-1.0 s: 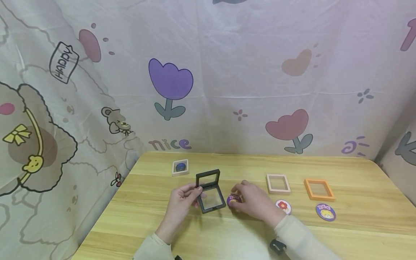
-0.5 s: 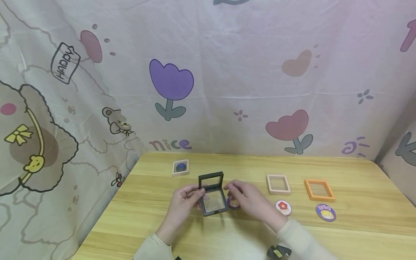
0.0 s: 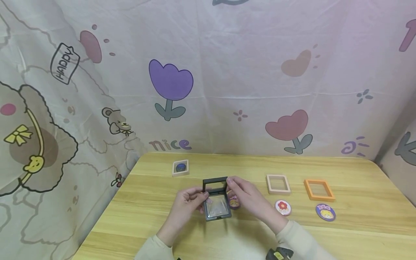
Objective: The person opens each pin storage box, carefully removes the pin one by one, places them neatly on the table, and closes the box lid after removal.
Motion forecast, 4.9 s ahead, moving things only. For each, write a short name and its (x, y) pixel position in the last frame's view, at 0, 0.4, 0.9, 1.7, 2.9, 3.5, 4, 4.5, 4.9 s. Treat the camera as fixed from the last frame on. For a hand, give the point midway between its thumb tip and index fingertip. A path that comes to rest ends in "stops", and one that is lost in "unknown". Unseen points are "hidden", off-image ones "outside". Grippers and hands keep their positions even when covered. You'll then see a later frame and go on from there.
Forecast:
left hand: (205, 195) (206, 197) (206, 196) (212, 202) stops
right hand: (222, 185) (222, 187) (222, 188) (224, 180) (226, 182) (226, 186) (224, 193) (225, 201) (225, 205)

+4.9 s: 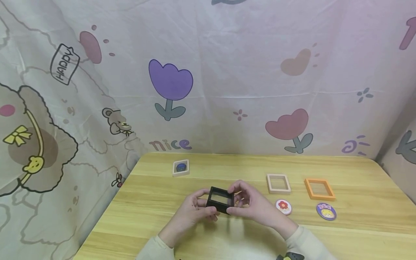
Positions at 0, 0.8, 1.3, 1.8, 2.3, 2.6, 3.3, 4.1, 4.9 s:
black pin storage box: (220, 199) (221, 197) (224, 194) (224, 196) (224, 197) (224, 197) (225, 197) (226, 191) (230, 177)
left hand: (213, 203) (209, 194) (214, 192) (215, 195) (214, 195) (215, 196) (214, 195) (210, 197) (209, 205)
right hand: (225, 205) (225, 199) (229, 196) (229, 198) (228, 199) (228, 199) (223, 201) (224, 193) (229, 178)

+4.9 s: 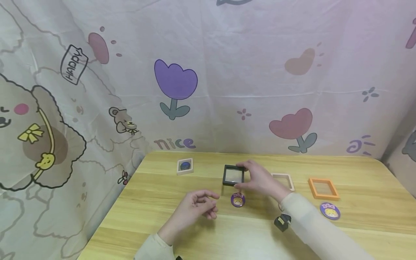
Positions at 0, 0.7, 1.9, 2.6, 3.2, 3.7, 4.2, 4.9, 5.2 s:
left hand: (213, 202) (215, 203) (207, 195) (177, 180) (172, 176) (171, 170) (172, 169) (175, 171) (175, 172)
right hand: (233, 177) (233, 178) (233, 183) (223, 169) (198, 175) (193, 178) (191, 178) (185, 178) (185, 179)

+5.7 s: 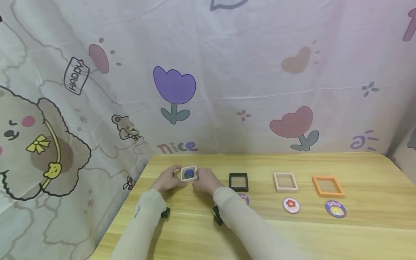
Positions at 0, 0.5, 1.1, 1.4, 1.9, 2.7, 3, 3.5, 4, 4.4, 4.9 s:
pale pink pin storage box: (189, 174) (193, 178) (201, 183) (207, 191) (217, 192) (229, 203) (232, 207) (234, 211) (234, 214) (234, 212) (227, 200)
dark blue round pin: (189, 174) (193, 178) (201, 183) (207, 190) (217, 192) (229, 203) (232, 208) (234, 212) (235, 212) (234, 210) (227, 199)
left hand: (180, 178) (183, 182) (191, 188) (198, 195) (207, 195) (219, 206) (223, 211) (226, 215) (227, 216) (225, 213) (216, 202)
right hand: (189, 184) (194, 183) (202, 185) (207, 189) (213, 195) (220, 209) (226, 214) (236, 222) (236, 225) (229, 219) (225, 206)

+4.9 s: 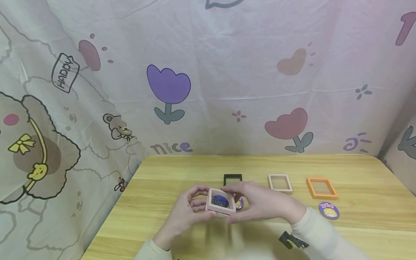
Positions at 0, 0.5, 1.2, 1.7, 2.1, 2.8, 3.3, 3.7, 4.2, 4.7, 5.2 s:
pale pink pin storage box: (221, 202) (222, 199) (223, 200) (225, 197) (225, 196) (225, 195) (219, 189) (214, 189) (212, 191) stops
dark blue round pin: (221, 201) (221, 198) (223, 199) (225, 200) (225, 201) (224, 200) (218, 194) (214, 195) (213, 198) (212, 200) (210, 200)
left hand: (210, 204) (211, 201) (212, 203) (213, 203) (213, 204) (213, 204) (208, 199) (204, 199) (202, 201) stops
right hand: (219, 208) (221, 200) (223, 192) (228, 188) (228, 183) (227, 182) (231, 177) (214, 196) (206, 201) (203, 203) (201, 205)

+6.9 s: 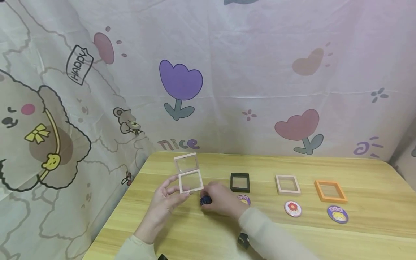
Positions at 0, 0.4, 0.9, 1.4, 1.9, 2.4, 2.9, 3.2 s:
pale pink pin storage box: (189, 173) (191, 174) (193, 175) (194, 176) (199, 176) (211, 183) (221, 188) (223, 191)
left hand: (179, 186) (181, 186) (182, 186) (184, 188) (188, 188) (200, 194) (209, 198) (211, 200)
right hand: (197, 206) (195, 206) (195, 205) (193, 204) (206, 191) (221, 183) (230, 175) (231, 178)

